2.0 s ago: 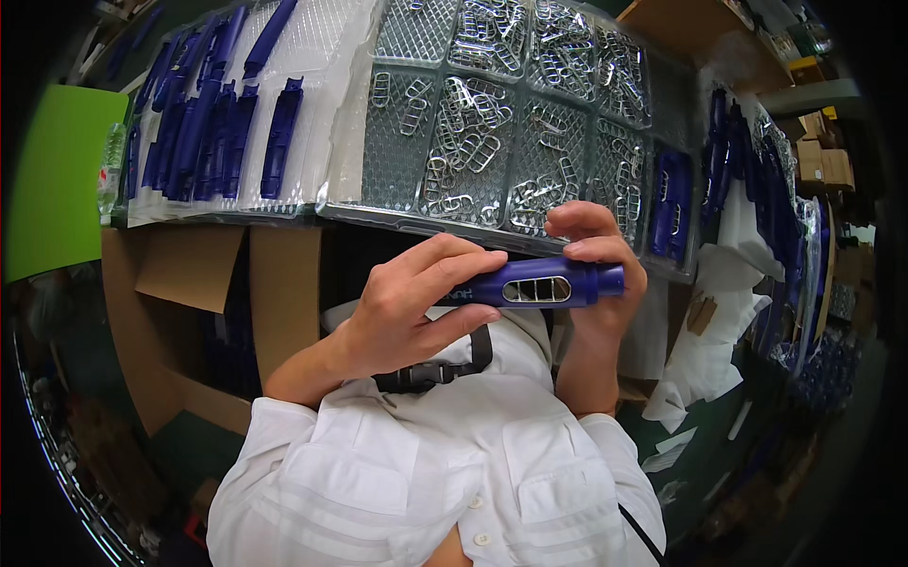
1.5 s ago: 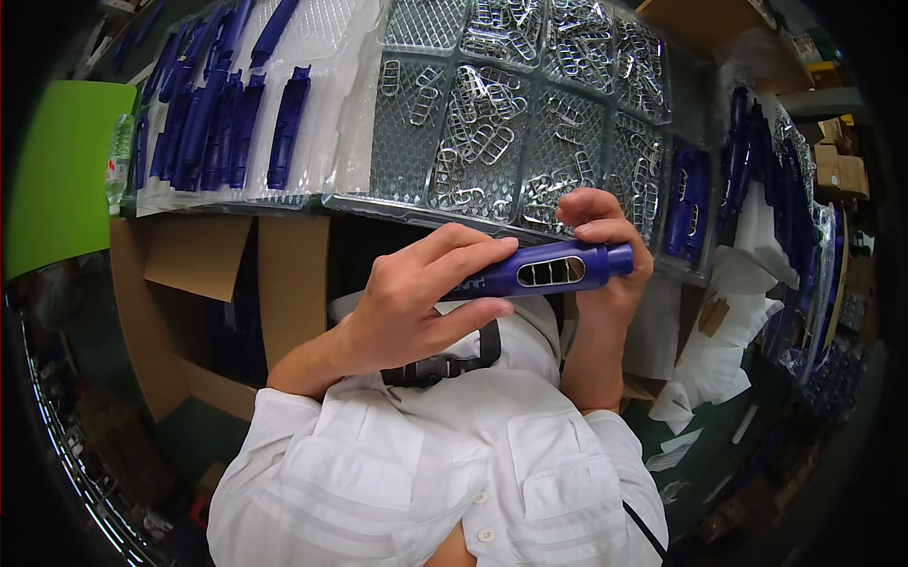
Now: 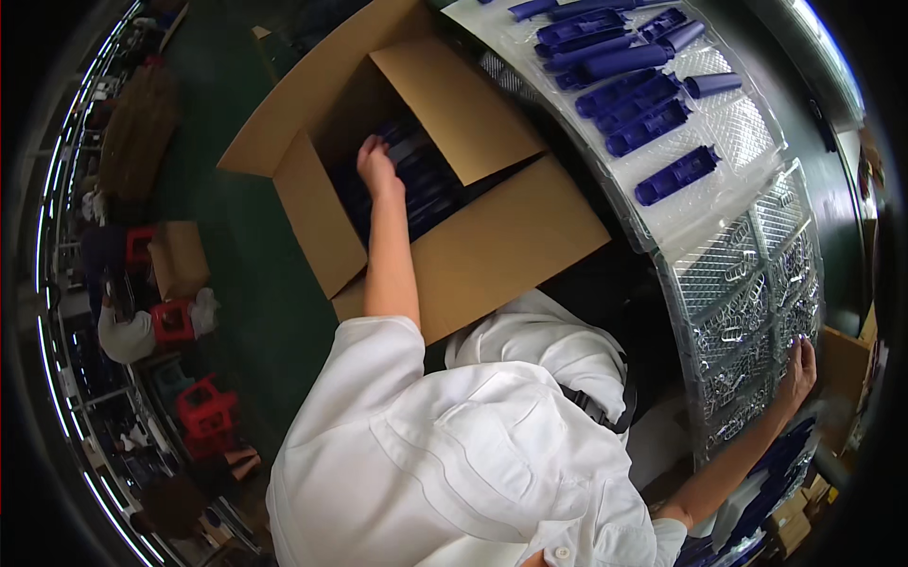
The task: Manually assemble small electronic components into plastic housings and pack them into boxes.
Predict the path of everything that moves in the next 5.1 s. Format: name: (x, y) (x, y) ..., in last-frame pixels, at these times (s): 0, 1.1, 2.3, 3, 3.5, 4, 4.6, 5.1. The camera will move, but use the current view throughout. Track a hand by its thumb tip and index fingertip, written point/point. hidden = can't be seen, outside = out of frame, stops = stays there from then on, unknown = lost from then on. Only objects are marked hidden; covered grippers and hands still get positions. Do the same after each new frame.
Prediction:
blue plastic housing: hidden (327, 115) (688, 391) (695, 390) (697, 385) (710, 421) (836, 177) hidden
chrome oval insert: hidden (754, 389) (696, 392) (694, 389) (703, 409) (712, 429) (845, 181) hidden
left hand: (378, 141)/(373, 131) (311, 112)/(316, 99) (659, 395)/(693, 373) (670, 390)/(706, 372) (690, 385)/(680, 392) (674, 405)/(722, 392) (825, 180)/(827, 156) (568, 50)/(578, 4)
right hand: (798, 342)/(799, 337) (767, 394)/(769, 383) (713, 392)/(718, 394) (705, 386)/(721, 370) (700, 385)/(711, 381) (724, 437)/(735, 416) (733, 420)/(742, 414) (787, 360)/(791, 352)

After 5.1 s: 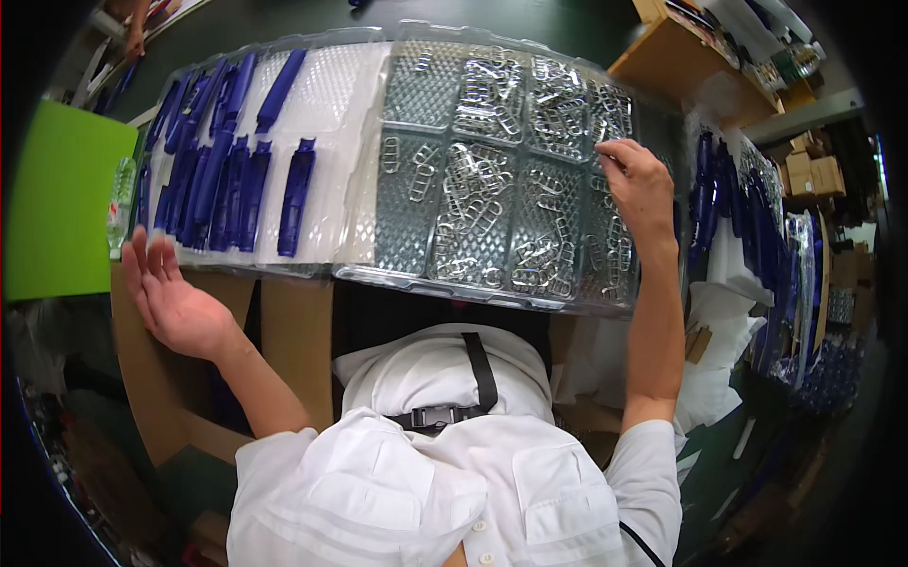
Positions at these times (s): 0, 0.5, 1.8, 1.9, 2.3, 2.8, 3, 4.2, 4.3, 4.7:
blue plastic housing: hidden hidden (478, 317) (492, 322) (492, 332) (503, 307) (493, 300) (516, 339) stops
chrome oval insert: hidden hidden (513, 308) (511, 317) (495, 327) (499, 315) (494, 307) (535, 338) stops
left hand: (143, 279)/(129, 241) (226, 365)/(221, 361) (456, 334)/(490, 292) (467, 351)/(503, 300) (468, 355)/(504, 312) (486, 340)/(506, 317) (486, 317)/(491, 320) (476, 367)/(486, 317) (477, 368)/(486, 316) (478, 376)/(490, 325)
right hand: (609, 156)/(606, 146) (599, 117)/(596, 112) (536, 295)/(541, 282) (535, 305)/(539, 295) (517, 304)/(523, 297) (517, 295)/(531, 258) (505, 291)/(520, 263) (556, 317)/(578, 306) (556, 316)/(577, 304) (542, 331)/(571, 306)

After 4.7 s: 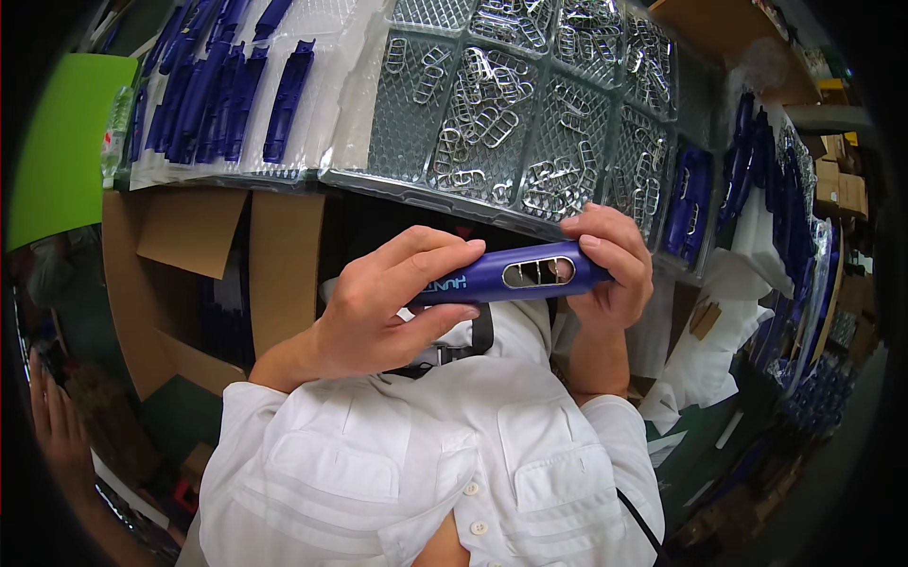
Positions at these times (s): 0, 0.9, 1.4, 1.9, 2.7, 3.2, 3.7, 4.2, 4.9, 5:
blue plastic housing: (514, 275) (513, 286) outside hidden hidden hidden hidden hidden hidden hidden
blue plastic housing: hidden hidden hidden hidden hidden hidden (165, 313) (504, 260) (500, 256) (512, 243)
chrome oval insert: hidden hidden hidden hidden hidden (641, 141) (611, 183) (548, 244) (502, 254) (504, 252)
left hand: (463, 309)/(482, 245) (465, 308)/(498, 293) outside outside (239, 273)/(234, 268) (246, 271)/(239, 272) (147, 315)/(153, 276) (488, 275)/(527, 232) (480, 281)/(522, 243) (485, 279)/(521, 241)
right hand: (546, 260)/(584, 234) (535, 264)/(575, 235) (626, 192)/(673, 155) (633, 151)/(638, 135) (606, 96)/(595, 70) (656, 153)/(654, 139) (631, 179)/(632, 168) (576, 232)/(586, 213) (539, 228)/(557, 204) (545, 220)/(571, 183)

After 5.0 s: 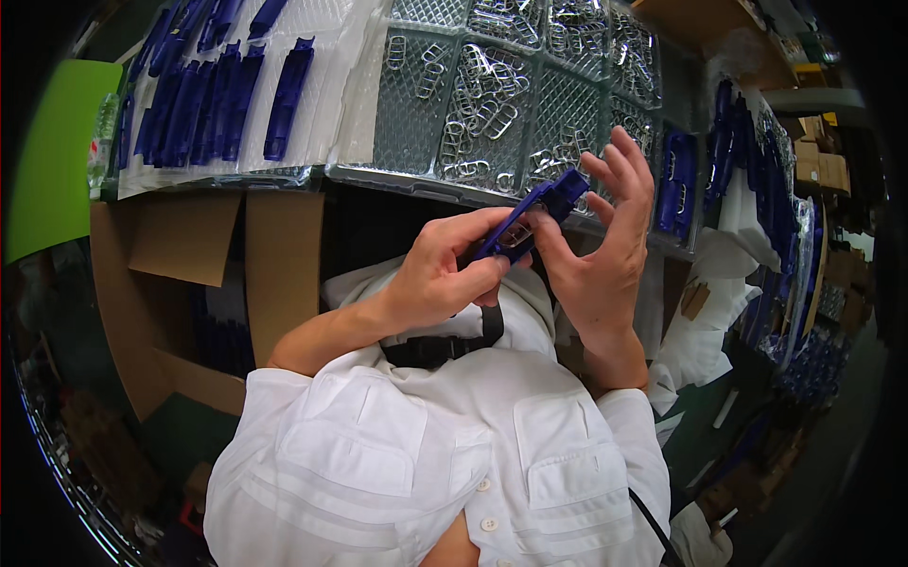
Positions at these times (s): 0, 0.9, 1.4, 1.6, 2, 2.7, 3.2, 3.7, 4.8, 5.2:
blue plastic housing: (522, 227) (514, 213) (524, 210) (524, 206) (524, 189) (521, 228) (508, 202) (637, 241) (679, 175) (698, 156)
chrome oval insert: (515, 235) (514, 214) hidden hidden hidden (545, 227) (532, 199) (667, 248) (724, 175) (737, 156)
left hand: (497, 264)/(528, 226) (509, 235)/(515, 233) (506, 226)/(510, 219) (505, 222)/(507, 217) (514, 212)/(510, 193) (483, 266)/(489, 201) (475, 238)/(478, 177) (579, 283)/(619, 223) (372, 181)/(379, 157) (379, 176)/(387, 153)
right hand: (553, 204)/(577, 166) (523, 217)/(539, 184) (529, 212)/(536, 184) (527, 207)/(534, 181) (533, 187)/(544, 162) (534, 204)/(548, 176) (546, 228)/(565, 197) (650, 258)/(659, 231) (686, 192)/(689, 194) (676, 192)/(684, 189)

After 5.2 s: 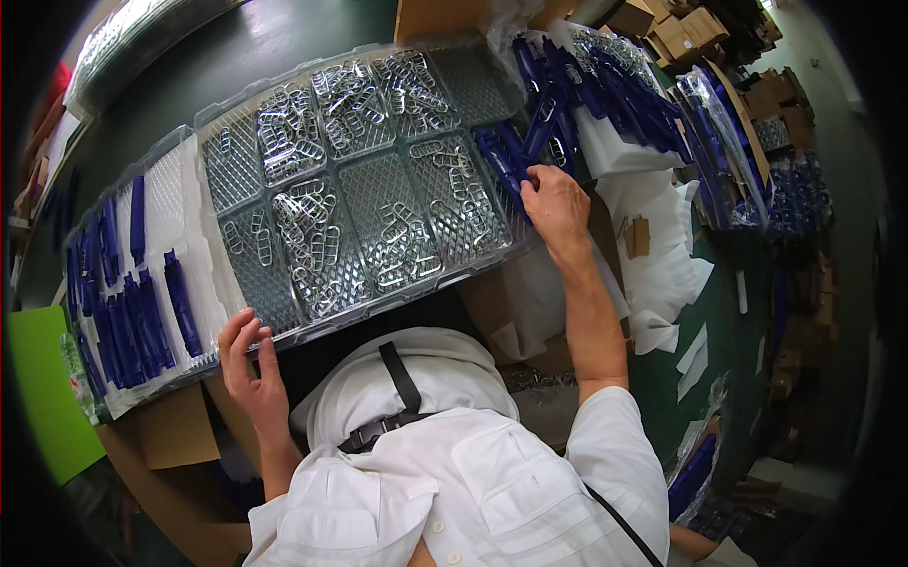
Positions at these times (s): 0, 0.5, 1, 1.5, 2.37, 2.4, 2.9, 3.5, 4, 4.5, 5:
blue plastic housing: hidden hidden hidden hidden hidden hidden (225, 493) (338, 343) (345, 346) (346, 329) (350, 331)
chrome oval insert: hidden hidden hidden hidden (424, 188) (421, 202) (399, 311) (350, 343) (339, 344) (346, 335) (356, 343)
left hand: (264, 338)/(257, 321) (276, 329)/(272, 309) (314, 327)/(309, 307) (180, 457)/(171, 448) (261, 473)/(256, 473) (262, 460)/(259, 459) (224, 491)/(230, 489) (298, 357)/(339, 328) (342, 375)/(352, 334) (348, 350)/(351, 333) (348, 357)/(338, 329)
right hand: (524, 180)/(533, 170) (495, 191)/(513, 180) (514, 177)/(526, 164) (453, 153)/(444, 142) (445, 194)/(440, 174) (435, 211)/(429, 191) (407, 305)/(399, 290) (356, 325)/(350, 309) (345, 326)/(344, 318) (342, 321)/(343, 293) (351, 323)/(348, 297)

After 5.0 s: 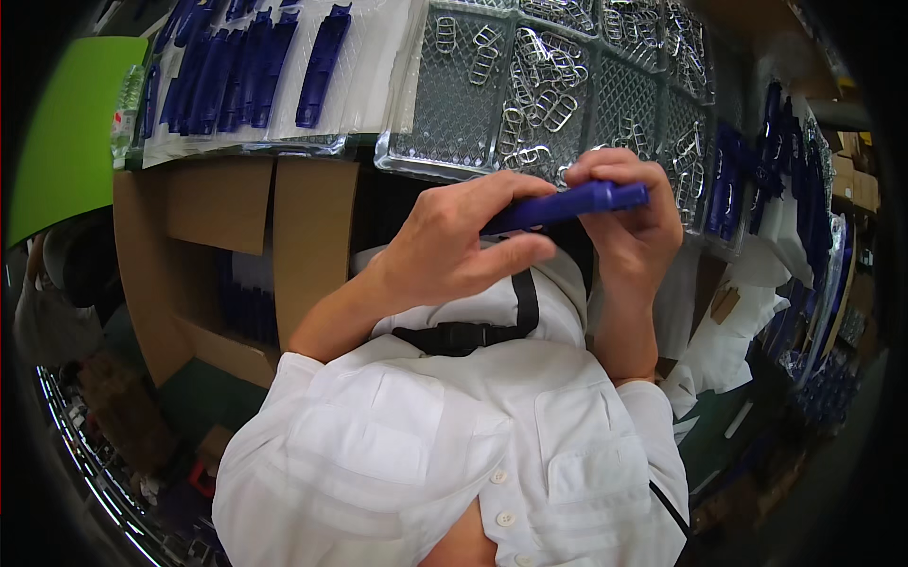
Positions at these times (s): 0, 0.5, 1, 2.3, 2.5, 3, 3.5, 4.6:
blue plastic housing: (560, 207) (566, 242) (569, 251) (555, 214) (546, 218) (554, 205) (586, 280) (610, 282)
chrome oval insert: (558, 223) (579, 243) (577, 251) hidden hidden hidden (578, 272) (613, 276)
left hand: (533, 233)/(540, 195) (518, 269)/(534, 203) (519, 274)/(537, 215) (548, 226)/(546, 203) (528, 233)/(537, 214) (525, 216)/(539, 194) (519, 295)/(551, 236) (544, 297)/(573, 236)
right hand: (568, 200)/(594, 173) (585, 239)/(621, 213) (578, 239)/(620, 222) (556, 210)/(553, 172) (555, 220)/(538, 180) (555, 200)/(538, 172) (604, 277)/(594, 236) (593, 272)/(608, 253)

